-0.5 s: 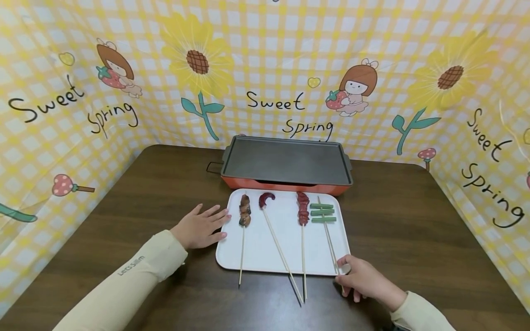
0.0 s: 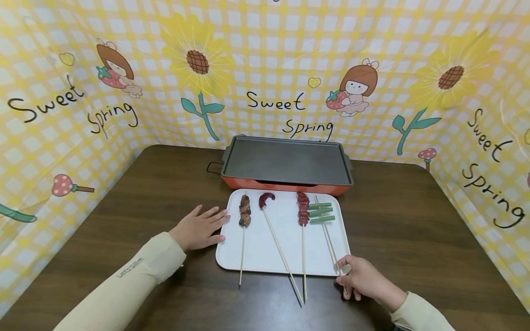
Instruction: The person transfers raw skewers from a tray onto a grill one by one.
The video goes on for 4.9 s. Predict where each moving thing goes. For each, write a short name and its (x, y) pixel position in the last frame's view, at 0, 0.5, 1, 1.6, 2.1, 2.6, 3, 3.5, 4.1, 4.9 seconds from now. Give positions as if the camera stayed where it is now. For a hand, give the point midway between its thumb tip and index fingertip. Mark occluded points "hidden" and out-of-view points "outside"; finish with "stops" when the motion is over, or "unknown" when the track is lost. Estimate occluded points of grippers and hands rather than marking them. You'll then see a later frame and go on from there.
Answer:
green bean skewer: (325, 229) (325, 224) (326, 222) (323, 219) (325, 212) (330, 202) (328, 188) (328, 173) (327, 169) (329, 164)
right hand: (325, 275) (325, 273) (326, 273) (327, 273) (327, 263) (327, 247) (323, 229) (321, 210) (318, 200) (318, 194)

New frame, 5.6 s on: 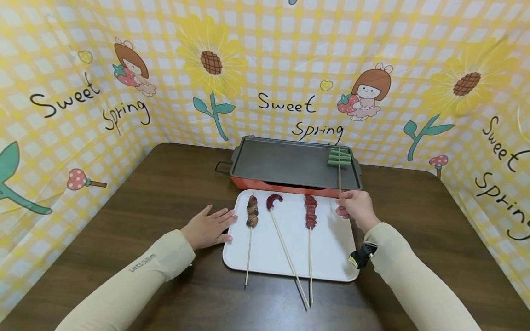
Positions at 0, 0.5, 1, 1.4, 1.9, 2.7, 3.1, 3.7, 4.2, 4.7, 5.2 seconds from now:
red meat skewer: (311, 231) (311, 231) (311, 231) (311, 231) (311, 231) (311, 231) (310, 232) (308, 233) (306, 230) (307, 224) (306, 214)
right hand: (328, 199) (327, 200) (327, 197) (331, 202) (316, 234) (302, 269) (300, 271) (301, 271) (303, 272) (306, 265) (306, 255)

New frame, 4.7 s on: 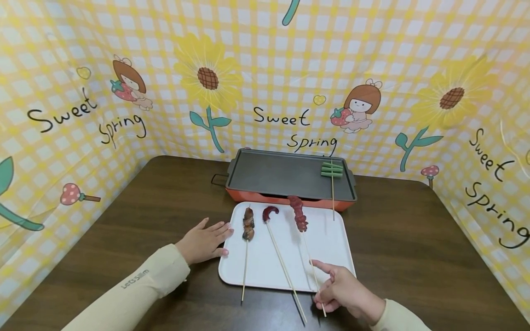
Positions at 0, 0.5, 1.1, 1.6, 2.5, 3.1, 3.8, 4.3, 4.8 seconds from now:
red meat skewer: (303, 234) (303, 224) (310, 201) (312, 187) (315, 168) (311, 169) (313, 171) stops
right hand: (303, 277) (303, 266) (304, 240) (302, 223) (302, 198) (299, 196) (302, 198) stops

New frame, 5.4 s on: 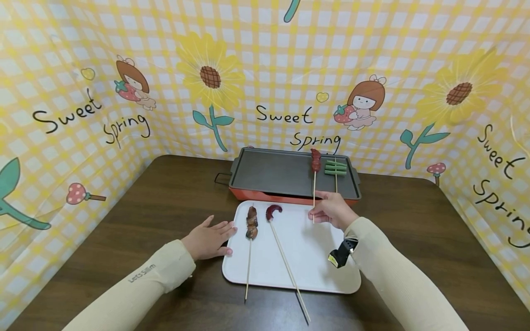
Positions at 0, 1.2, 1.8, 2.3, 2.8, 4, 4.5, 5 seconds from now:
right hand: (304, 200) (304, 202) (302, 205) (302, 209) (298, 243) (287, 290) (288, 294) (287, 295)

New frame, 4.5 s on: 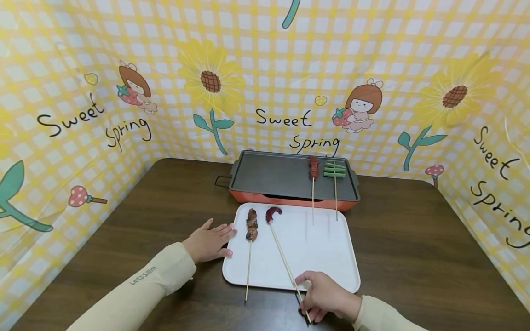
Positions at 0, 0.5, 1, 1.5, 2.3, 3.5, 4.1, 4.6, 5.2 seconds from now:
curved octopus tentacle skewer: (281, 252) (279, 254) (280, 252) (280, 239) (282, 213) (293, 184) stops
right hand: (288, 295) (287, 296) (292, 295) (292, 282) (286, 254) (289, 217) (286, 206) stops

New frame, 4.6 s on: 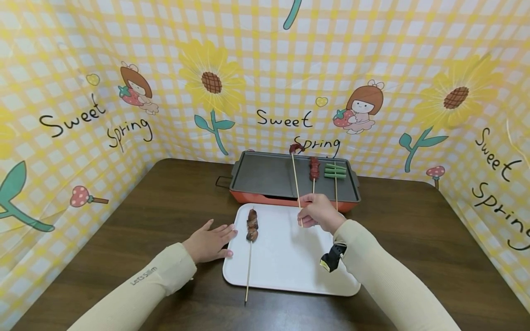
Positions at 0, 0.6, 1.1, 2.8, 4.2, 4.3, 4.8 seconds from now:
curved octopus tentacle skewer: (296, 178) (295, 181) (295, 183) (293, 188) stops
right hand: (288, 207) (288, 209) (288, 211) (286, 214) (283, 219) (283, 219) (279, 236)

